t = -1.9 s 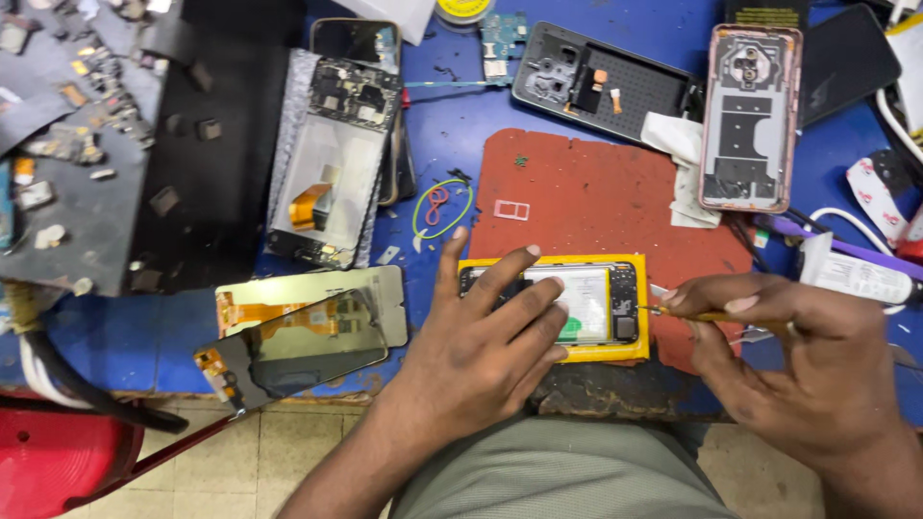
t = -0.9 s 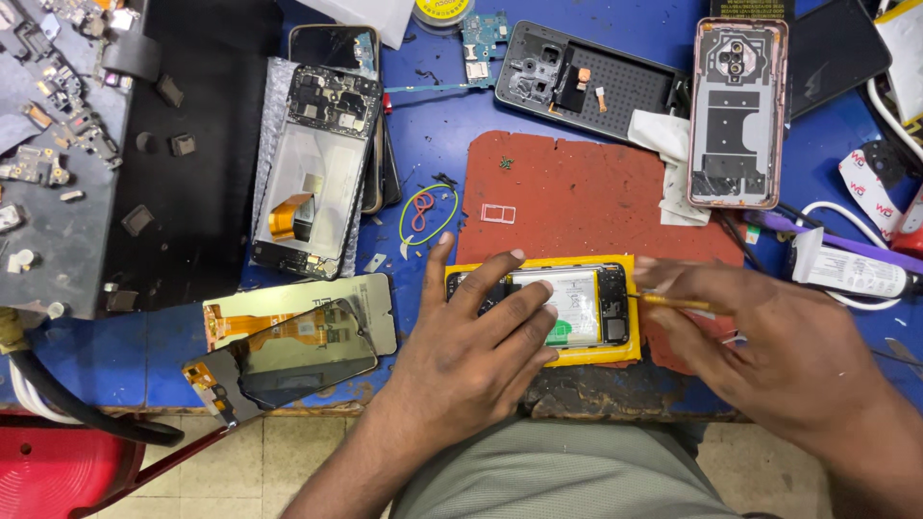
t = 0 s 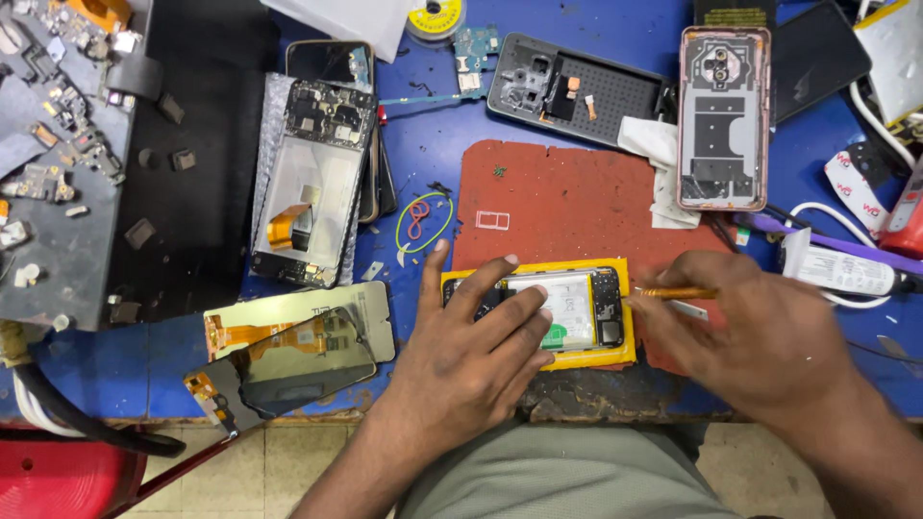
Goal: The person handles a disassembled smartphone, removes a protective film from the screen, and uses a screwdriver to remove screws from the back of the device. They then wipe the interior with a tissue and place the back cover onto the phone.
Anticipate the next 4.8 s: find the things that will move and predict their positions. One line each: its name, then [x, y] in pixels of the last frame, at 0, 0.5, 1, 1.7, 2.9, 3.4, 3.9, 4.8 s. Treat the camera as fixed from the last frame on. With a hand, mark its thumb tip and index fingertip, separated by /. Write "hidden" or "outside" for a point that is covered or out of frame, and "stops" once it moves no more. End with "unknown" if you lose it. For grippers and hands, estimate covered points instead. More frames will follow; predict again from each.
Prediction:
gold precision screwdriver: [687, 293] [671, 303] [640, 165] [631, 253] [676, 310] [654, 314] hidden hidden
left hand: [543, 362]/[544, 321] [542, 361]/[543, 321] [548, 361]/[545, 318] [518, 320]/[503, 298] [548, 362]/[549, 318] stops
right hand: [637, 313]/[666, 281] [647, 326]/[658, 292] [607, 183]/[651, 137] [608, 278]/[654, 227] [664, 323]/[692, 315] [637, 325]/[659, 306] [631, 328]/[636, 303] [635, 338]/[644, 305]

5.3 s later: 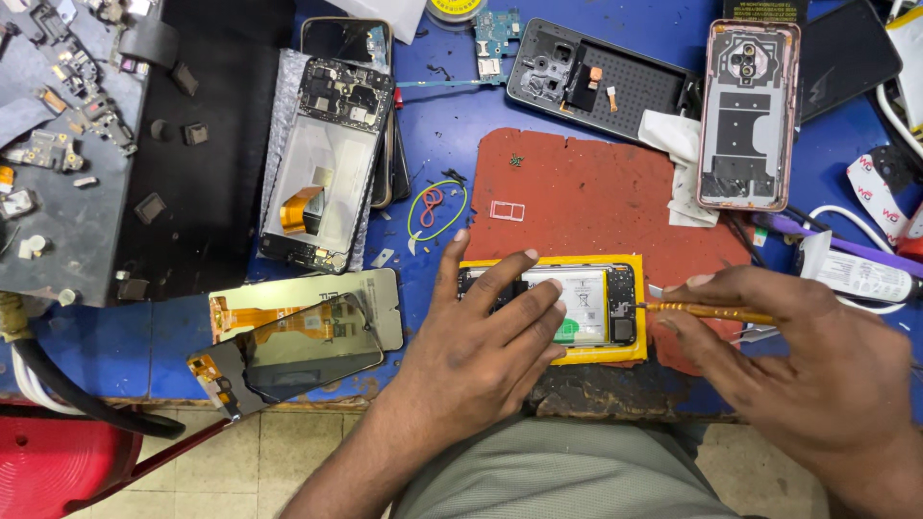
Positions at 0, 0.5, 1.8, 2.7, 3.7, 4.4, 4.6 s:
gold precision screwdriver: [710, 311] [697, 315] [638, 338] [665, 326] [696, 340] [704, 345] [710, 349]
left hand: [551, 356]/[556, 312] [552, 357]/[556, 313] [553, 358]/[557, 314] [553, 353]/[558, 309] [576, 343]/[575, 332] [577, 350]/[568, 340] [579, 350]/[570, 339]
right hand: [669, 322]/[718, 277] [654, 331]/[699, 286] [641, 350]/[663, 317] [641, 337]/[647, 295] [672, 345]/[751, 319] [683, 357]/[769, 328] [688, 358]/[780, 330]

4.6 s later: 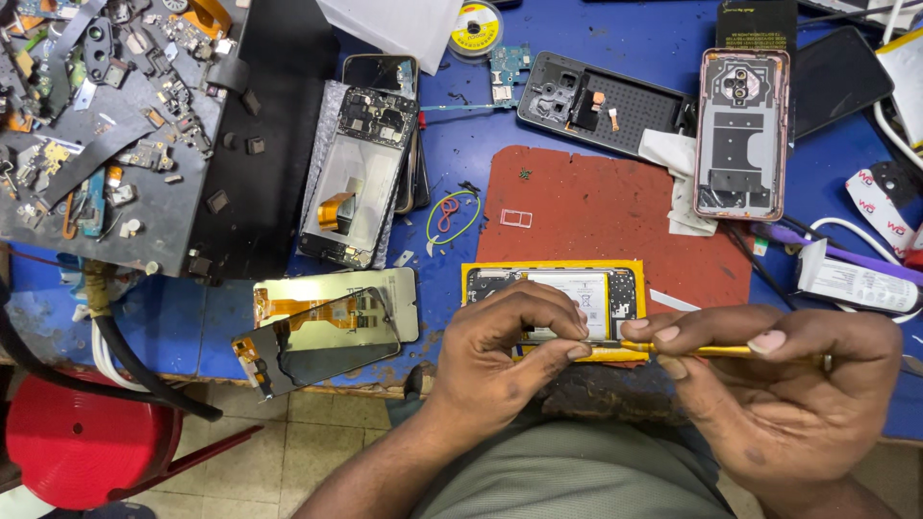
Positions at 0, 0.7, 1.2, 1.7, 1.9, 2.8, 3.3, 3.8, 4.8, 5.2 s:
gold precision screwdriver: [704, 350] [685, 343] [685, 284] [532, 105] [523, 111] [573, 138] [695, 293] [700, 322] [680, 310] [673, 307]
left hand: [581, 350]/[572, 340] [585, 355]/[569, 338] [519, 309]/[522, 303] [438, 266]/[445, 243] [449, 267]/[451, 237] [489, 289]/[484, 269] [582, 322]/[577, 311] [589, 335]/[588, 318] [588, 357]/[584, 310] [589, 354]/[586, 309]
right hand: [684, 360]/[768, 331] [670, 355]/[736, 321] [660, 290]/[730, 256] [521, 118]/[536, 74] [513, 128]/[528, 86] [553, 160]/[586, 115] [692, 304]/[754, 277] [686, 333]/[757, 297] [652, 339]/[650, 303] [648, 330]/[664, 292]

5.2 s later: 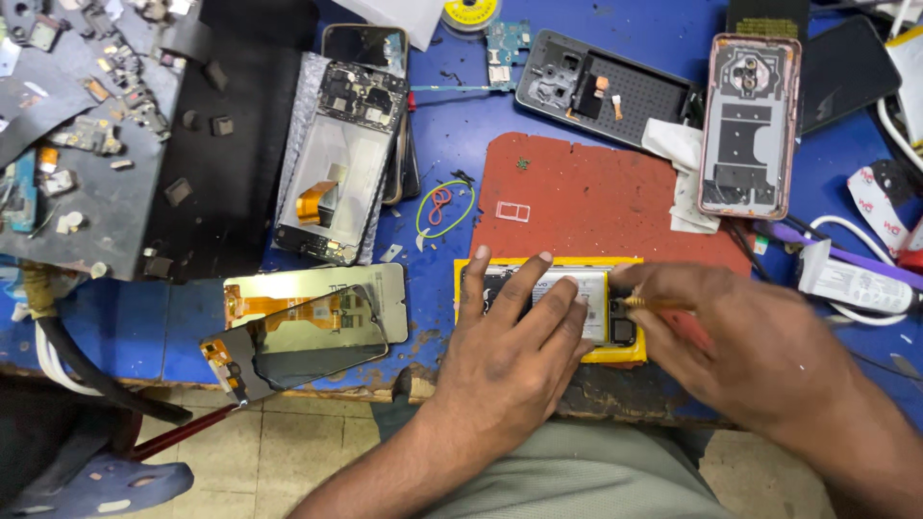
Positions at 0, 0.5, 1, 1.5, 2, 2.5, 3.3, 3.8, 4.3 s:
gold precision screwdriver: [666, 303] [651, 141] [552, 86] [715, 314] [731, 358] [739, 374] [695, 394] [694, 386] [738, 361]
left hand: [579, 351]/[578, 304] [588, 353]/[577, 312] [554, 330]/[554, 303] [590, 354]/[587, 341] [602, 360]/[597, 345] [607, 360]/[593, 350] [583, 344]/[578, 354] [590, 345]/[581, 350] [597, 385]/[574, 310]
right hand: [640, 326]/[657, 288] [622, 161]/[671, 110] [533, 103]/[567, 53] [690, 319]/[762, 284] [699, 363]/[790, 338] [711, 371]/[805, 355] [676, 404]/[744, 385] [675, 400]/[750, 389] [716, 375]/[797, 347]

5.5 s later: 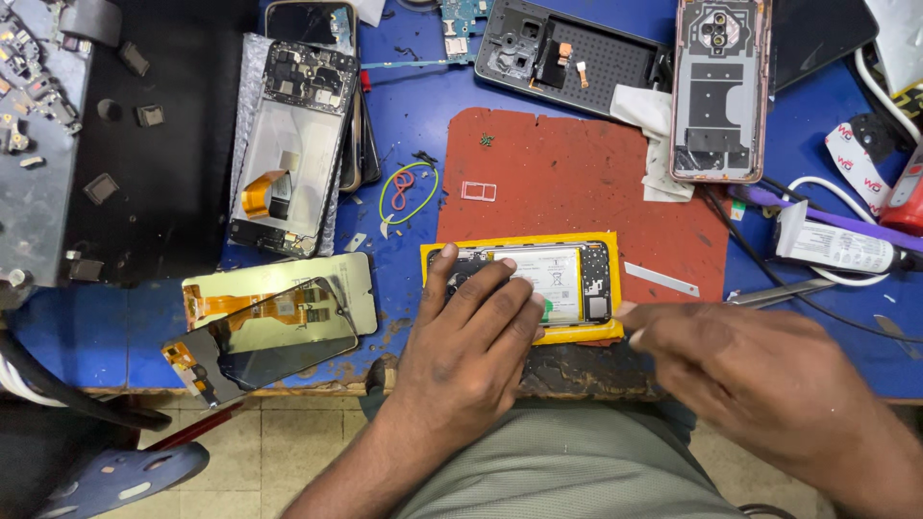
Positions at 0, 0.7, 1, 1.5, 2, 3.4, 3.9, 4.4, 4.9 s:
gold precision screwdriver: hidden hidden [621, 324] [674, 234] [698, 240] stops
pink phone back cover: [718, 91] [718, 91] [718, 91] [718, 91] [723, 82] [798, 64] stops
white tissue: [640, 108] [640, 108] [640, 108] [640, 108] [640, 108] [645, 162] [544, 276] [517, 283] [616, 410]
left hand: [524, 336]/[535, 300] [525, 338]/[536, 301] [528, 337]/[538, 300] [433, 309]/[443, 286] [514, 343]/[515, 294] [511, 303]/[502, 252] [507, 277]/[530, 270] [476, 285]/[508, 276] [493, 300]/[512, 301]
right hand: [646, 360]/[666, 328] [634, 356]/[645, 317] [633, 353]/[653, 328] [701, 255]/[710, 242] [721, 124]/[801, 43] [694, 180]/[680, 175] [643, 213]/[624, 193] [617, 238]/[604, 202] [642, 365]/[652, 355]

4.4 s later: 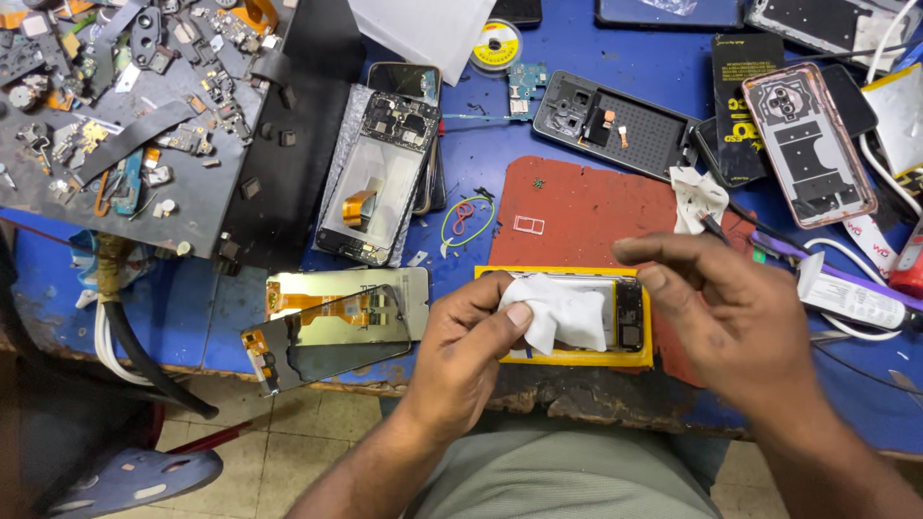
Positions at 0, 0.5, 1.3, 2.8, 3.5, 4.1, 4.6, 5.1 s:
white tissue: [560, 310] [650, 424] [552, 319] [560, 329] [573, 313] [542, 320] [546, 312] [685, 255]
left hand: [519, 312]/[547, 307] [532, 328]/[548, 330] [523, 356]/[509, 278] [524, 366]/[511, 284] [526, 367]/[509, 282] [523, 366]/[504, 277] stops
right hand: [646, 282]/[635, 251] [668, 392]/[676, 387] [560, 352]/[539, 316] [570, 361]/[548, 326] [586, 342]/[567, 309] [552, 360]/[532, 325] [556, 355]/[533, 320] [682, 270]/[683, 252]

